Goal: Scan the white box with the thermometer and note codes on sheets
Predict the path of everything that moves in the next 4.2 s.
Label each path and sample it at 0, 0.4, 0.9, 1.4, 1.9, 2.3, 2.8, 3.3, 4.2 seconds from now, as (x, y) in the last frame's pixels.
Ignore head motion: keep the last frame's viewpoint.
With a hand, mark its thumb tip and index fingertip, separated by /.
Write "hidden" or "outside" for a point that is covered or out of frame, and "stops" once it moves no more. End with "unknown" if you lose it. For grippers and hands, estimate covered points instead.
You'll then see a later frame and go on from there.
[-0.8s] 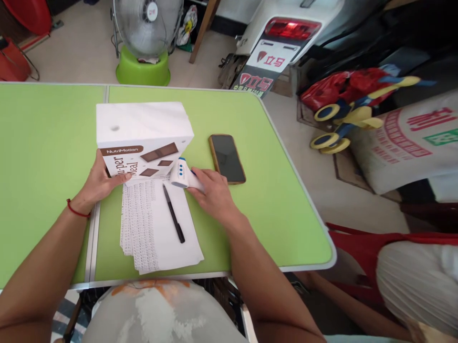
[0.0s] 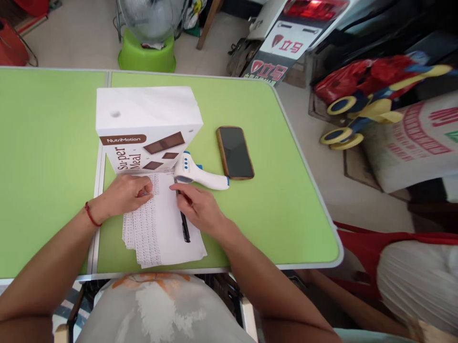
black pen: (182, 215) (219, 204) (196, 210) (192, 209) (191, 208) (192, 208) stops
right hand: (181, 197)/(170, 189) (186, 192)/(174, 192) (167, 200)/(169, 201) (166, 200)/(168, 206) (166, 200)/(168, 207) (167, 200)/(170, 206) stops

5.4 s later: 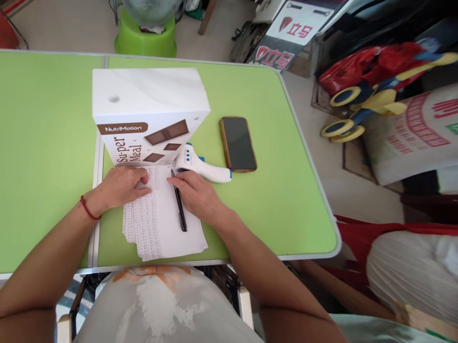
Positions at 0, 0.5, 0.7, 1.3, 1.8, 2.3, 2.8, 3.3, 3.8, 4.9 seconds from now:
white NutriMotion box: (149, 114) (149, 114) (149, 114) (138, 118) (157, 138) (160, 137) (160, 136) (161, 137) (154, 127) (145, 114)
white and blue infrared thermometer: (199, 166) (189, 161) (188, 161) (185, 200) (177, 192) (176, 190) (180, 191) (178, 191) (185, 187) (189, 162)
left hand: (147, 189)/(142, 186) (129, 163)/(118, 172) (141, 159)/(104, 122) (139, 159)/(123, 142) (149, 162)/(129, 145) (152, 162)/(129, 145) (153, 163)/(129, 146) (152, 163)/(135, 146) (141, 155)/(124, 138) (131, 152)/(86, 129)
right hand: (180, 185)/(165, 183) (197, 175)/(192, 153) (194, 173)/(191, 155) (165, 221)/(166, 208) (166, 210)/(163, 197) (164, 210)/(162, 204) (168, 208)/(166, 207) (167, 207)/(163, 204) (173, 205)/(171, 197) (199, 174)/(188, 163)

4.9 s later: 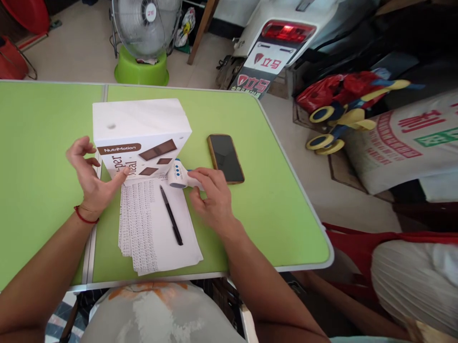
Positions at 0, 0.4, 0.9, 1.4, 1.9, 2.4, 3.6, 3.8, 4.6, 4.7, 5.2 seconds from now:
black pen: (171, 215) (174, 210) (213, 224) (197, 215) (189, 216) (188, 216) (190, 217) (192, 216) stops
left hand: (129, 168)/(90, 148) (150, 193)/(140, 195) (145, 197)/(144, 195) (143, 198)/(143, 195) (145, 202)/(143, 195) stops
right hand: (193, 188)/(183, 178) (168, 205)/(163, 199) (185, 213)/(174, 204) (163, 209)/(164, 208) (160, 207)/(161, 212) (160, 208)/(161, 212) (162, 208)/(164, 213) (163, 207)/(164, 211) stops

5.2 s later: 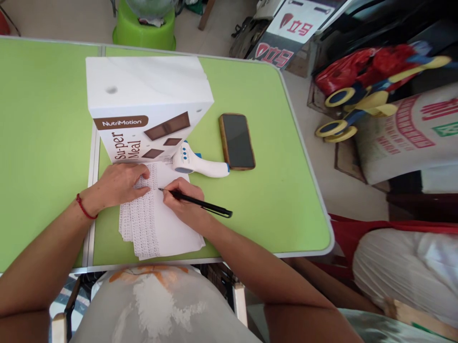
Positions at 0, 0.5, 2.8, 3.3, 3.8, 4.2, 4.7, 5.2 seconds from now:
white NutriMotion box: (147, 107) (147, 107) (158, 132) (158, 134) (158, 133) (158, 134) (158, 134) (131, 106)
white and blue infrared thermometer: (197, 164) (197, 164) (184, 195) (177, 190) (177, 189) (177, 189) (178, 190) (197, 159)
black pen: (197, 201) (201, 202) hidden hidden hidden hidden hidden (178, 202)
left hand: (145, 187)/(144, 180) (145, 186)/(143, 180) (144, 158)/(127, 142) (147, 159)/(127, 140) (148, 160)/(127, 139) (148, 160)/(128, 140) (148, 160)/(127, 140) (133, 149)/(110, 127)
right hand: (166, 192)/(169, 197) (170, 190)/(170, 196) (167, 223)/(162, 201) (159, 210)/(161, 204) (161, 208)/(164, 207) (161, 207)/(165, 206) (162, 208)/(161, 202) (188, 176)/(189, 159)

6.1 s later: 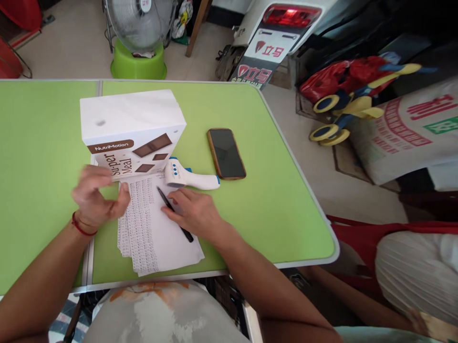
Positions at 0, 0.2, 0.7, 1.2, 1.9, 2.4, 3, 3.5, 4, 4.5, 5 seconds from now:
black pen: (175, 214) (173, 208) (212, 219) (192, 216) stops
left hand: (125, 182)/(114, 182) (147, 196)/(146, 194) (144, 198)/(143, 191) (145, 202)/(141, 194) stops
right hand: (165, 204)/(168, 201) (168, 204)/(160, 196) (177, 205)/(164, 206) (161, 210)/(164, 212) (161, 209)/(164, 215) (163, 208)/(165, 214) (163, 209)/(166, 214) stops

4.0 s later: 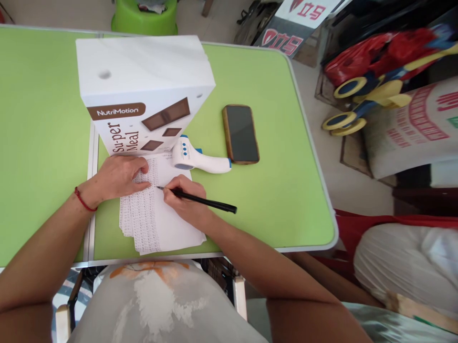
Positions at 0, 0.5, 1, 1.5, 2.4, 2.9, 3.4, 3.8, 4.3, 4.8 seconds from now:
white NutriMotion box: (143, 93) (143, 93) (143, 93) (143, 93) (143, 93) (138, 104) (139, 107) (155, 123) stops
white and blue infrared thermometer: (198, 159) (198, 159) (198, 159) (198, 159) (198, 159) (185, 155) (183, 167) (181, 182) stops
black pen: (198, 198) (198, 197) (198, 198) (204, 199) (187, 225) stops
left hand: (146, 182)/(141, 175) (146, 182)/(141, 175) (146, 182)/(141, 175) (146, 182)/(141, 175) (136, 166)/(128, 171) (136, 151)/(117, 124) (130, 144)/(120, 128) (142, 151)/(125, 135) stops
right hand: (167, 190)/(170, 195) (167, 189)/(170, 194) (169, 189)/(172, 195) (172, 187)/(176, 194) (173, 184)/(158, 179) (191, 169)/(191, 145) unknown

